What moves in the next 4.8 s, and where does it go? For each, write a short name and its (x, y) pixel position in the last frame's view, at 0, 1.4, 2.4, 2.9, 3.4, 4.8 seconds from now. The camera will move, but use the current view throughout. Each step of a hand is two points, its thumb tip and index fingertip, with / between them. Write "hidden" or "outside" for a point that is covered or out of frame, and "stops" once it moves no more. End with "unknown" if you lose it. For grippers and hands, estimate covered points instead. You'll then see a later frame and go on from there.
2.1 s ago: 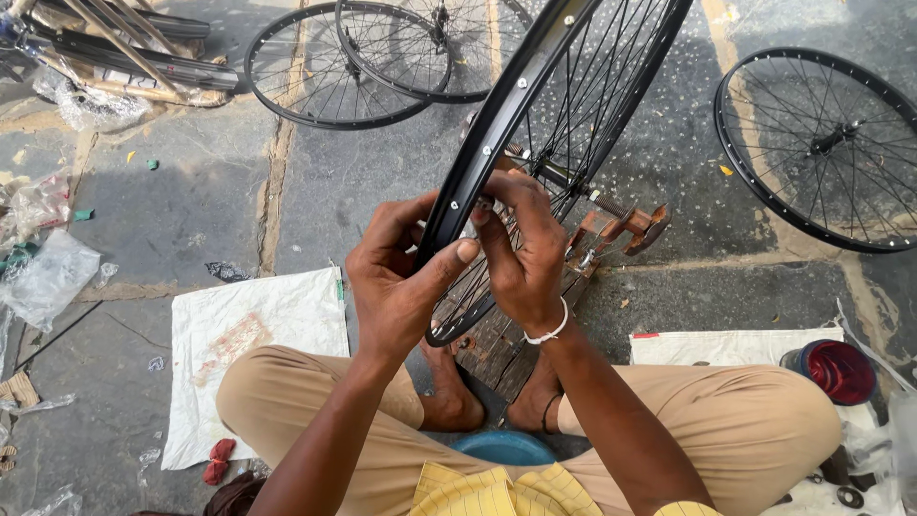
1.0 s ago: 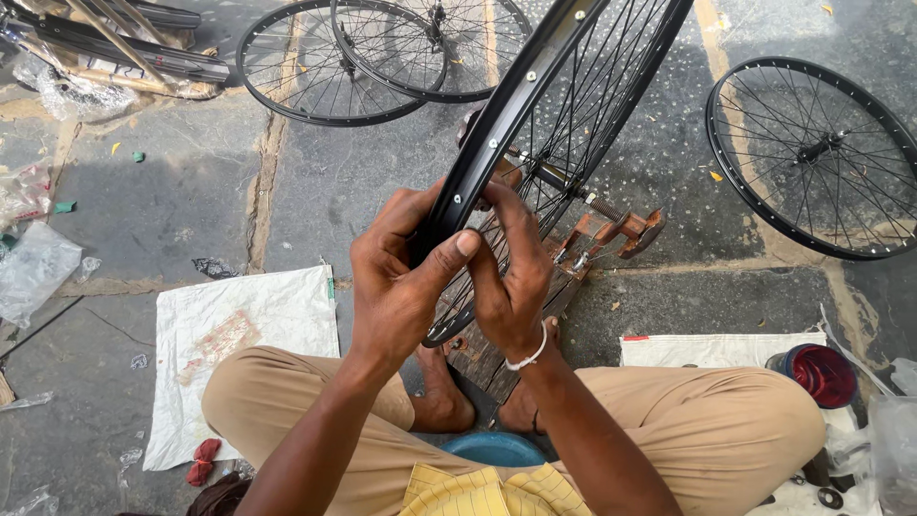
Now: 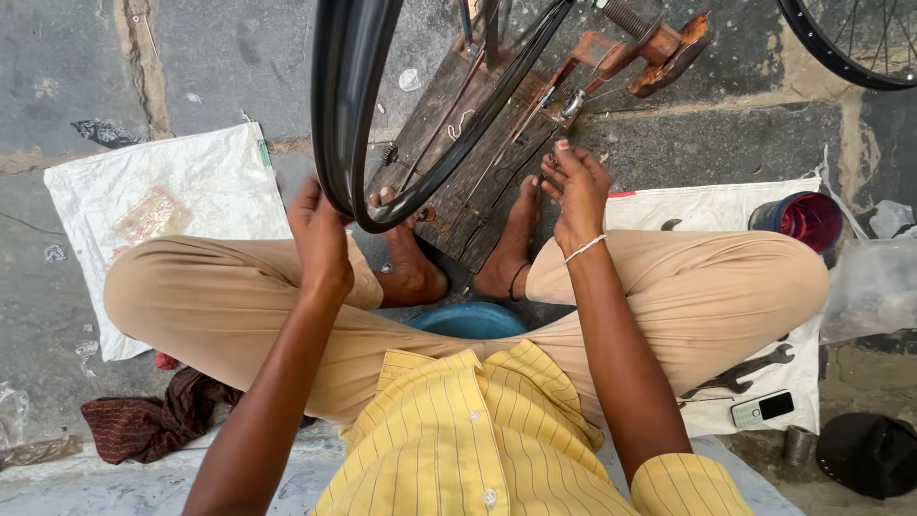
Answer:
black spoked bicycle wheel: (415, 72) (368, 103) (374, 99) (376, 103) (422, 91) (384, 100)
left hand: (333, 174)/(345, 179) (394, 182)/(397, 199) (424, 204)/(404, 180) (423, 205)/(406, 181) (300, 89)/(252, 62) (381, 207)/(363, 196)

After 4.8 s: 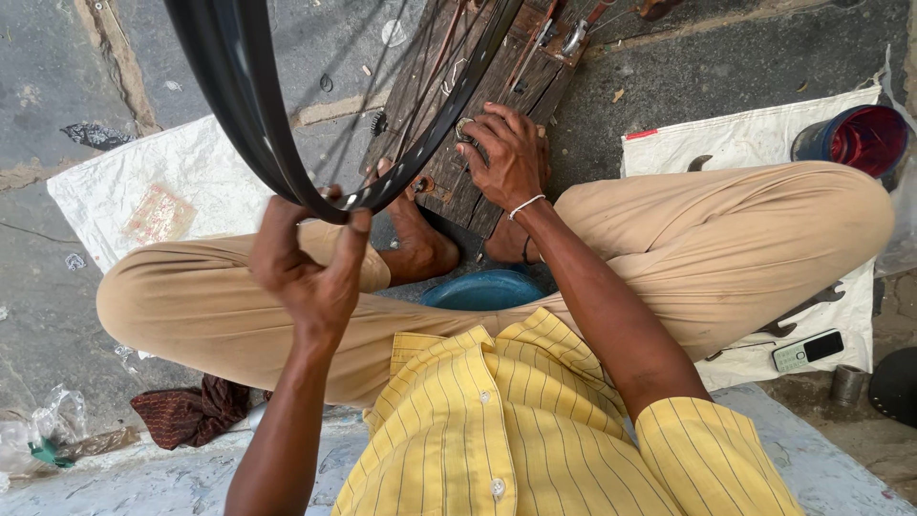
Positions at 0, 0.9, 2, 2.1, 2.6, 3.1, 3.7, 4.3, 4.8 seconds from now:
black spoked bicycle wheel: (344, 79) (360, 76) outside outside outside outside (430, 49) (396, 91) (393, 98)
small round metal spoke key: (466, 129) (468, 129) hidden hidden hidden outside (510, 93) (479, 150) (481, 153)
left hand: (357, 200)/(338, 189) (416, 188)/(397, 160) (308, 171)/(210, 25) (306, 166)/(211, 24) (269, 174)/outside (228, 178)/(247, 130) (358, 207)/(367, 206) (382, 202)/(386, 204) (387, 201)/(391, 204)
right hand: (463, 145)/(468, 128) (463, 146)/(469, 130) (275, 125)/(270, 6) (273, 106)/(301, 12) (296, 126)/(332, 7) outside (497, 143)/(522, 167) (474, 169)/(479, 155) (476, 170)/(481, 155)

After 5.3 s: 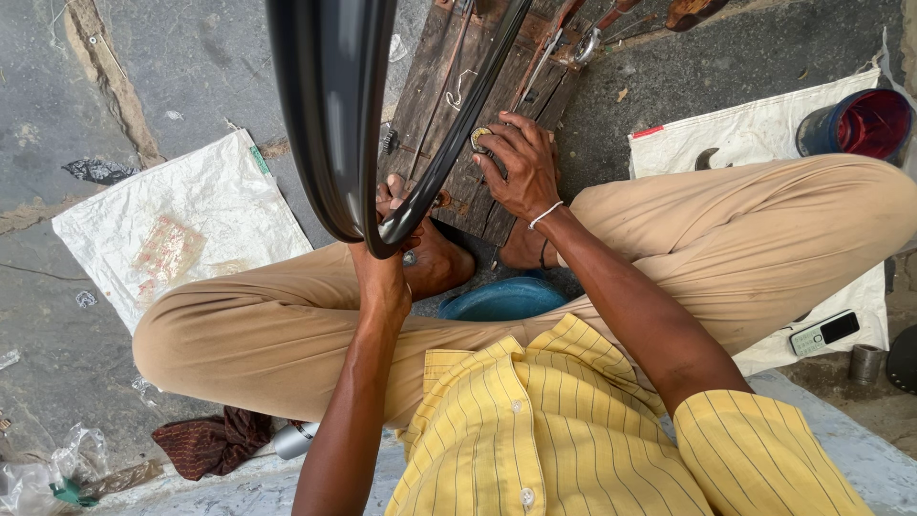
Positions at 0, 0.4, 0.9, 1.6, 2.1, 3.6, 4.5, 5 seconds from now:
left hand: (392, 196)/(402, 207) (396, 201)/(390, 190) (395, 202)/(378, 187) (398, 200)/(398, 195) (431, 208)/(407, 184) (333, 307)/(269, 266) (401, 243)/(368, 213) (431, 224)/(401, 192)

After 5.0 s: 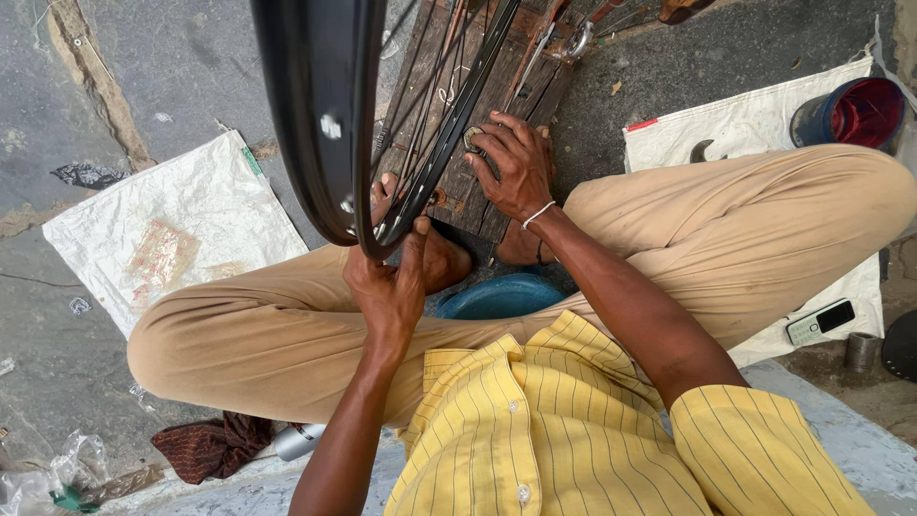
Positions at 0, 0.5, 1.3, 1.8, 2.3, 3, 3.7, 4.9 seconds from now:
black spoked bicycle wheel: (380, 93) (379, 94) (370, 92) (368, 91) (367, 94) (369, 93) outside hidden
left hand: (424, 223)/(394, 191) (425, 216)/(396, 187) (414, 229)/(370, 194) (407, 235)/(381, 209) (389, 240)/(349, 216) (418, 225)/(393, 196) (401, 252)/(275, 170) (383, 211)/outside
right hand: (472, 156)/(475, 141) (469, 156)/(474, 140) (470, 156)/(474, 140) (470, 156)/(473, 141) (469, 154)/(473, 138) (472, 155)/(476, 139) (396, 219)/(378, 196) (369, 134)/outside

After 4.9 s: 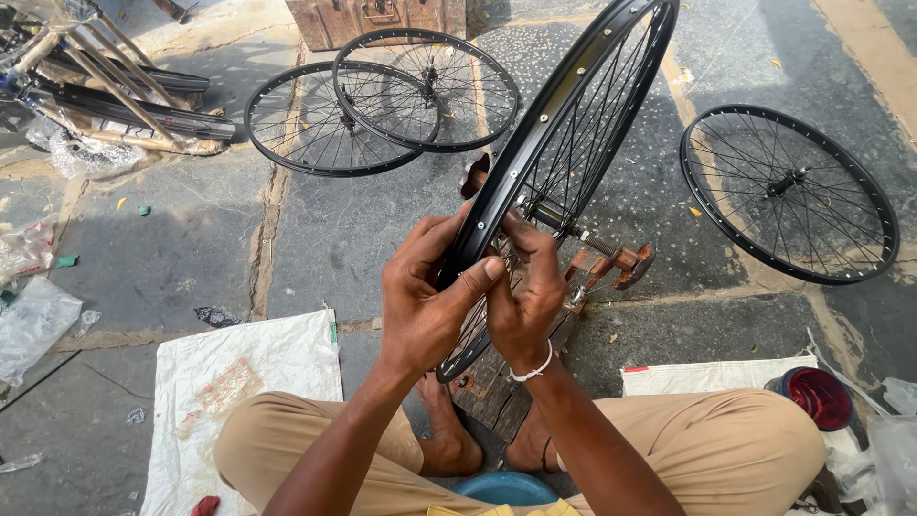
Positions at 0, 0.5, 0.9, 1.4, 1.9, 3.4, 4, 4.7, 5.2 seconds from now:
black spoked bicycle wheel: (559, 172) (524, 221) (504, 233) (530, 226) (581, 207) (584, 194) stops
small round metal spoke key: hidden hidden (668, 200) (590, 320) (541, 359) (533, 357) (486, 379) (476, 384) (483, 377)
left hand: (497, 266)/(478, 210) (545, 171)/(533, 113) (394, 325)/(417, 297) (432, 261)/(431, 276) (485, 307)/(463, 313) stops
right hand: (498, 247)/(514, 216) (544, 158)/(541, 132) (652, 203)/(662, 200) (585, 327)/(588, 327) (544, 364)/(547, 366) (534, 361)/(540, 363) (483, 390)/(490, 385) (472, 396)/(480, 389) (479, 387)/(487, 379)

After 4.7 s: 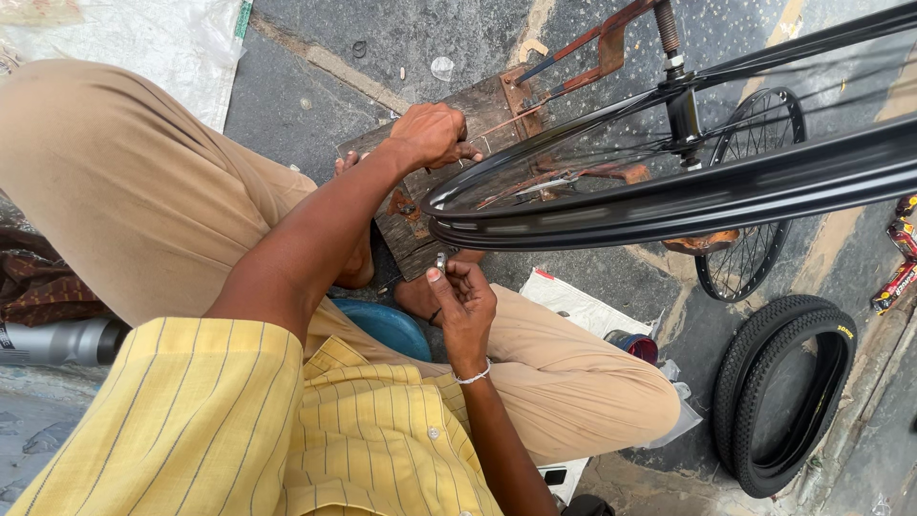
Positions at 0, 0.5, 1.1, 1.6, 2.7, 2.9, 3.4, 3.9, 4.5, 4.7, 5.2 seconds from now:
black spoked bicycle wheel: (676, 151) (676, 151) (677, 147) (668, 146) (660, 147) (659, 148) (666, 144) (669, 140) (769, 186) (740, 182) (663, 139)
small round metal spoke key: (441, 262) (445, 255) (491, 190) (476, 186) hidden hidden hidden hidden hidden hidden hidden
left hand: (478, 165)/(442, 153) (478, 163)/(442, 153) (479, 160)/(446, 147) (438, 72)/(438, 77) (402, 187)/(401, 193) (405, 192)/(404, 191) (430, 221)/(431, 185) (427, 226)/(427, 185) (626, 253)/(682, 172) (548, 255)/(568, 204) (417, 219)/(423, 178)
right hand: (433, 275)/(439, 268) (438, 264)/(445, 258) (480, 203)/(492, 193) (471, 214)/(486, 196) (471, 206)/(491, 192) (471, 205)/(493, 191) (471, 204)/(482, 203) (472, 201)/(479, 198) (475, 211)/(489, 192) (478, 208)/(491, 184) (471, 201)/(478, 195)

